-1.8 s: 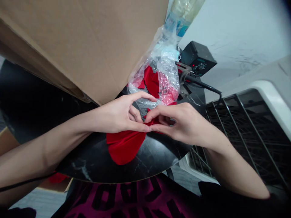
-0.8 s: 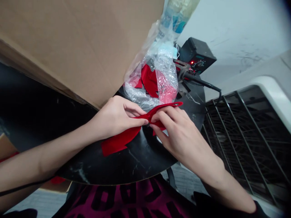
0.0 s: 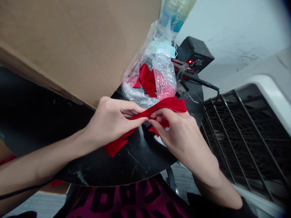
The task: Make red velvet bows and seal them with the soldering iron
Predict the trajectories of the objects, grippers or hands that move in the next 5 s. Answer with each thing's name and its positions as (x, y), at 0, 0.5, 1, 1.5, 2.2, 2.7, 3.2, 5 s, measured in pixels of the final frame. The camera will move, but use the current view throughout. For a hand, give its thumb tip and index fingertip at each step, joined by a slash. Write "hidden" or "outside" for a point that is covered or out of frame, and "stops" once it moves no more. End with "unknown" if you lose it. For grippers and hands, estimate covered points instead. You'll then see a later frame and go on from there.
red velvet bow: (146, 114) (145, 113) (140, 101) (141, 102) (143, 100) (143, 104) (147, 110) (141, 111)
black soldering iron: (196, 79) (196, 79) (196, 79) (196, 79) (196, 79) (196, 79) (196, 79) (195, 125)
left hand: (143, 120)/(150, 111) (149, 116)/(147, 113) (146, 104)/(139, 100) (147, 103)/(139, 102) (148, 102)/(140, 97) (147, 107)/(135, 93) (149, 114)/(142, 107) (140, 112)/(145, 109)
right hand: (152, 120)/(153, 119) (159, 119)/(153, 120) (143, 118)/(142, 112) (150, 115)/(142, 109) (149, 112)/(150, 116) (156, 128)/(154, 120) (153, 116)/(153, 119) (178, 114)/(182, 115)

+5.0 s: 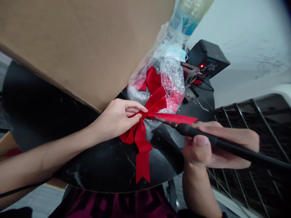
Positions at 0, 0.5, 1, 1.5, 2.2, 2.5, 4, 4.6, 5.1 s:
red velvet bow: (145, 115) (143, 116) (143, 116) (142, 116) (143, 116) (142, 116) (147, 115) (151, 115) (152, 115)
black soldering iron: (205, 137) (194, 139) (190, 139) (185, 137) (182, 144) (180, 146) (254, 107) (229, 93) (220, 80)
left hand: (144, 116)/(149, 113) (142, 118)/(149, 114) (141, 118)/(148, 114) (141, 118)/(149, 114) (140, 119)/(149, 114) (140, 118)/(149, 114) (146, 115)/(147, 109) (151, 114)/(149, 105) (153, 115)/(151, 105)
right hand: (185, 122)/(190, 123) (169, 128)/(173, 126) (165, 128)/(171, 126) (161, 128)/(167, 126) (164, 132)/(168, 132) (160, 132)/(164, 131) (218, 101)/(227, 103) (223, 90)/(230, 93) (200, 80)/(205, 78)

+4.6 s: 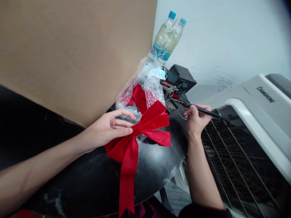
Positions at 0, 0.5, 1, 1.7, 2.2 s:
red velvet bow: (137, 129) (137, 129) (138, 130) (139, 137) (139, 136)
black soldering iron: (195, 108) (187, 98) (180, 101) stops
left hand: (136, 129)/(135, 120) (137, 130)/(137, 120) (138, 129)/(138, 124) (141, 135)/(137, 130) (140, 131)/(136, 129)
right hand: (192, 104)/(198, 107) (175, 97)/(180, 95) (185, 114)/(184, 113) (148, 139)/(145, 141) (150, 143)/(150, 140)

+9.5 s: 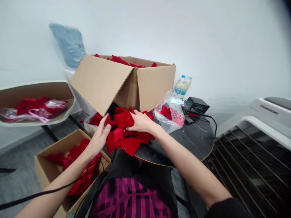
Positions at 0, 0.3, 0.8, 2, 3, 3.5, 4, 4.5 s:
bunch of red velvet bows: (125, 130) (126, 122) (121, 119) (125, 113) stops
red velvet bow: hidden hidden hidden (205, 104) (160, 122) stops
small red velvet strip: hidden hidden hidden hidden (167, 110) (173, 108) (164, 111) (166, 110)
left hand: (113, 124)/(110, 114) (121, 127)/(114, 112) (120, 132)/(123, 128) (158, 105)/(161, 110) (166, 125)/(162, 122) (166, 121)/(163, 118) (165, 114)/(165, 112) (165, 109)/(165, 111)
right hand: (127, 130)/(125, 114) (125, 124)/(126, 105) (125, 122)/(130, 119) (197, 107)/(209, 109) (170, 116)/(168, 116) (176, 111)/(175, 106) (166, 112)/(166, 105) (169, 109)/(170, 108)

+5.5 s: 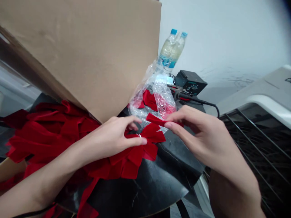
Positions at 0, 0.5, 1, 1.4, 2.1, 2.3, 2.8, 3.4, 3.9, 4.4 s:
red velvet bow: (139, 138) (147, 134) (148, 128) (147, 126) (162, 153) (163, 157) (160, 159) (170, 138) (160, 139) (158, 139)
small red velvet strip: (156, 121) (153, 145) (165, 135) (164, 134) hidden hidden hidden hidden hidden hidden
left hand: (146, 138)/(143, 124) (153, 137)/(147, 128) (150, 125)/(146, 126) (150, 125)/(145, 123) (155, 158)/(162, 162) (154, 158)/(165, 158) (150, 159)/(168, 168) (154, 157)/(160, 152) (159, 148)/(159, 134) (159, 146)/(163, 131)
right hand: (164, 125)/(163, 127) (160, 151)/(160, 152) (172, 134)/(172, 134) (170, 133)/(169, 133) (214, 155)/(203, 138) (162, 168)/(161, 151) (157, 168)/(160, 148) (169, 141)/(172, 134) (163, 145)/(162, 135) (170, 147)/(157, 138)

